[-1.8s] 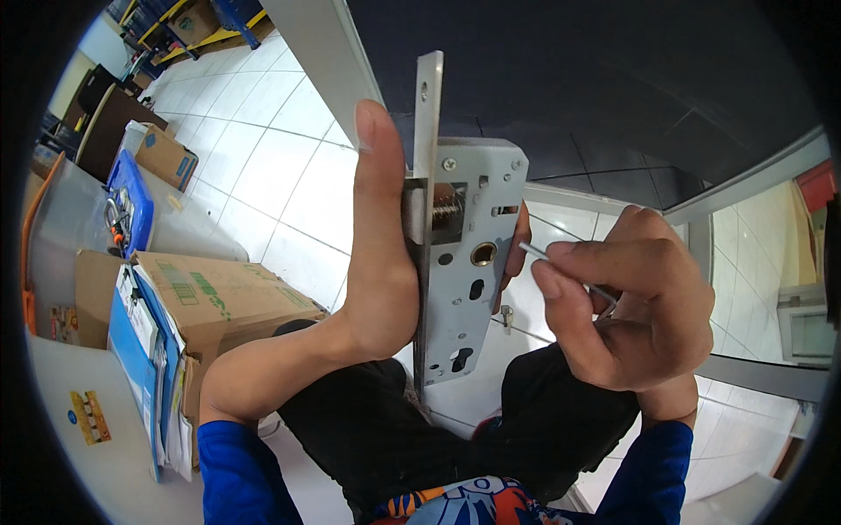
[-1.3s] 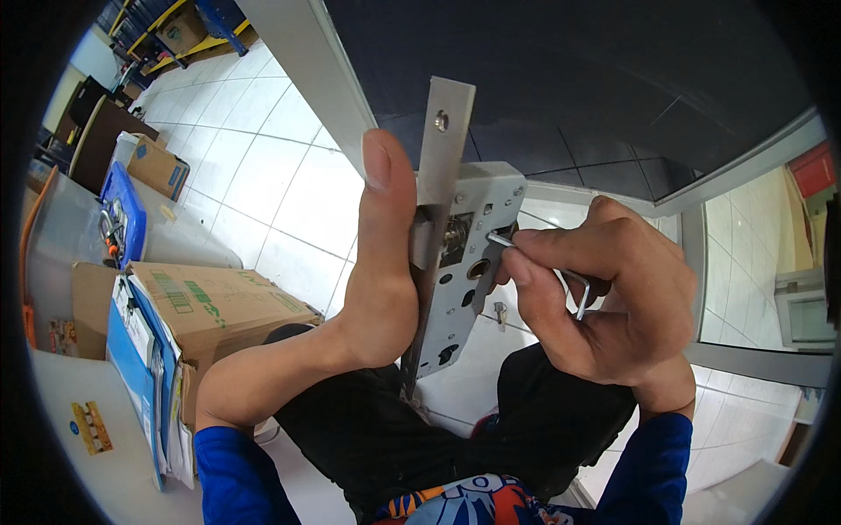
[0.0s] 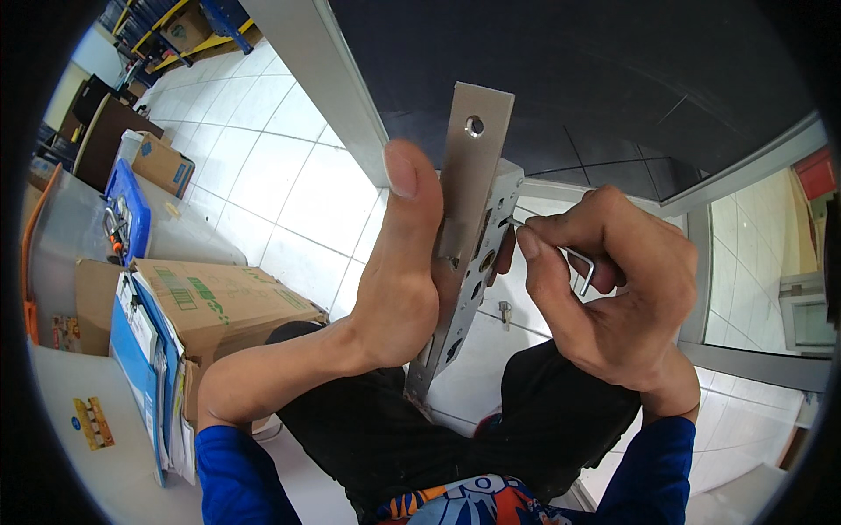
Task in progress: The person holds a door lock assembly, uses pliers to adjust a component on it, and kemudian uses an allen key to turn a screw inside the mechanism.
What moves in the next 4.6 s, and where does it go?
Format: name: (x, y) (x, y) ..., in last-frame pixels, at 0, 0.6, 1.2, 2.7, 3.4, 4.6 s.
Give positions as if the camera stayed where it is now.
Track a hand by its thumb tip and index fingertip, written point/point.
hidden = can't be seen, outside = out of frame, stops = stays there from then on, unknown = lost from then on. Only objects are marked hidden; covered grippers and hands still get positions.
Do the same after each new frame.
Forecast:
silver mortise door lock: (465, 249) (436, 265) (450, 278) (457, 272) (461, 270) (465, 269)
silver allen key: (560, 247) (592, 211) (586, 246) (558, 269) (546, 269) (559, 257)
left hand: (387, 148)/(505, 243) (213, 187)/(494, 173) (318, 128)/(508, 228) (313, 142)/(500, 204) (355, 143)/(503, 210) (407, 144)/(500, 232)
right hand: (535, 247)/(544, 243) (557, 220)/(571, 214) (555, 238)/(568, 226) (536, 257)/(547, 247) (518, 265)/(534, 251) (533, 246)/(545, 235)

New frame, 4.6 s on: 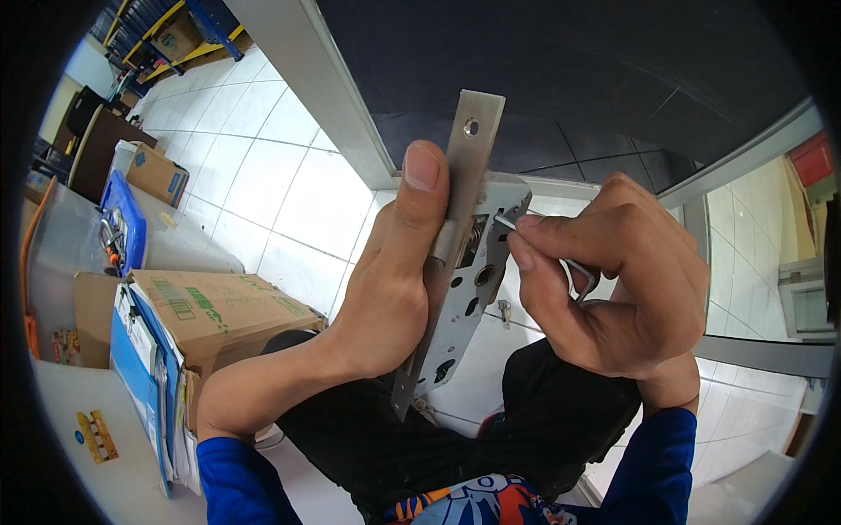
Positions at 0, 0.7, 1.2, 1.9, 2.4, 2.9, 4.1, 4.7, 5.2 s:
silver mortise door lock: (463, 269) (456, 270) (454, 278) (449, 273) (442, 270) (447, 272) (460, 254) (449, 254) (428, 256)
silver allen key: (557, 253) (557, 260) (557, 257) (564, 249) (553, 261) (545, 266) (539, 255) (529, 253) (513, 242)
left hand: (399, 145)/(496, 231) (389, 131)/(498, 228) (382, 131)/(502, 221) (364, 130)/(493, 216) (332, 125)/(488, 222) (377, 126)/(504, 219) (338, 208)/(471, 203) (324, 191)/(478, 206) (352, 115)/(486, 193)
right hand: (530, 244)/(542, 232) (534, 248)/(547, 241) (530, 241)/(548, 237) (541, 240)/(553, 233) (532, 255)/(545, 242) (525, 262)/(534, 254) (520, 250)/(523, 246) (505, 250)/(515, 237) (500, 245)/(500, 227)

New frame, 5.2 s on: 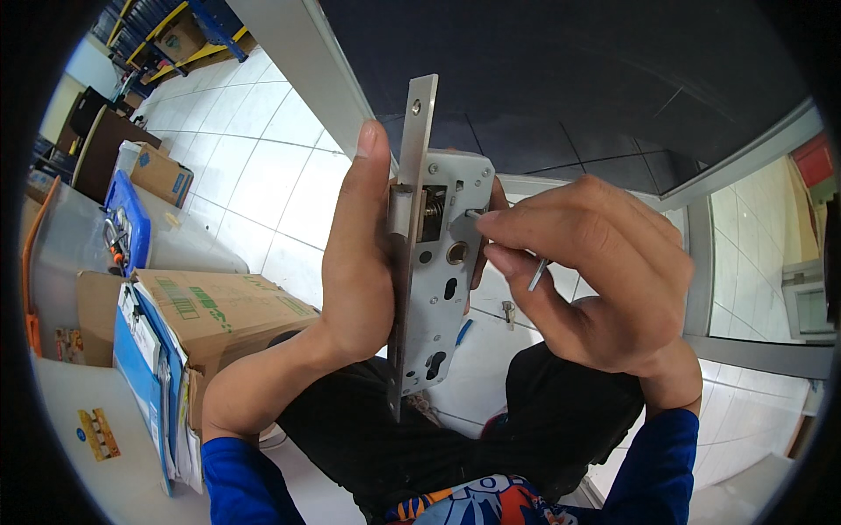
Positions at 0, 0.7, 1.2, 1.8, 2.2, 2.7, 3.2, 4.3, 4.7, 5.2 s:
silver mortise door lock: (432, 256) (434, 252) (433, 252) (445, 248) (447, 250) (444, 253) (440, 256) (438, 255) (417, 240) (429, 256)
silver allen key: (518, 241) (524, 226) (522, 208) (534, 228) (532, 230) (541, 239) (528, 241) (520, 241) (566, 248) (498, 258)
left hand: (356, 114)/(491, 193) (371, 175)/(469, 187) (364, 151)/(491, 194) (399, 143)/(514, 187) (406, 151)/(515, 181) (394, 171)/(514, 183) (394, 180)/(496, 186) (362, 121)/(504, 192) (345, 107)/(482, 187) (342, 102)/(505, 193)
right hand: (504, 245)/(504, 227) (528, 221)/(528, 221) (519, 215)/(526, 212) (541, 224)/(534, 223) (545, 227)/(538, 229) (550, 232)/(543, 225) (546, 233)/(536, 221) (517, 239)/(513, 217) (545, 261)/(571, 233) (485, 263)/(495, 233)

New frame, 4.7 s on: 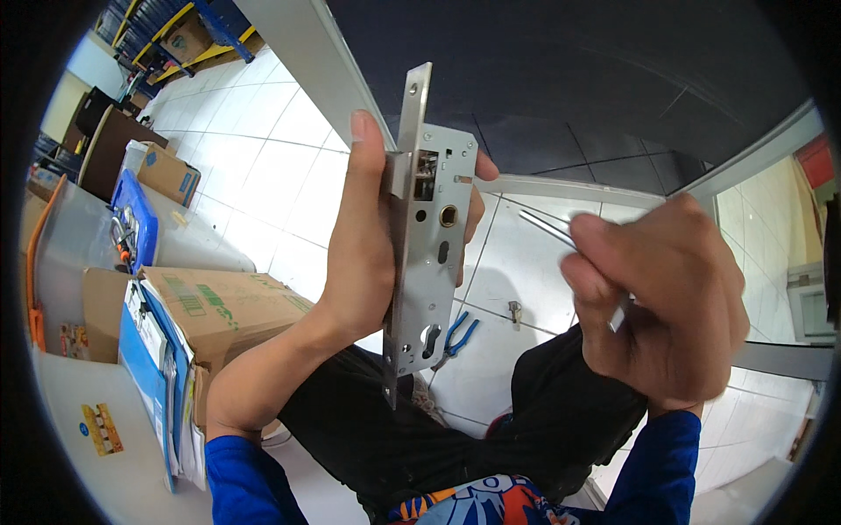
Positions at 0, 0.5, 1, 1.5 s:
silver mortise door lock: (426, 236) (437, 252) (429, 260) (428, 268)
silver allen key: (572, 243) (505, 253) (567, 266) (531, 300)
left hand: (355, 105)/(489, 184) (352, 100)/(512, 190) (262, 135)/(520, 221) (206, 213)/(528, 211)
right hand: (551, 256)/(576, 228) (492, 259)/(502, 228) (543, 300)/(562, 239) (502, 333)/(546, 284)

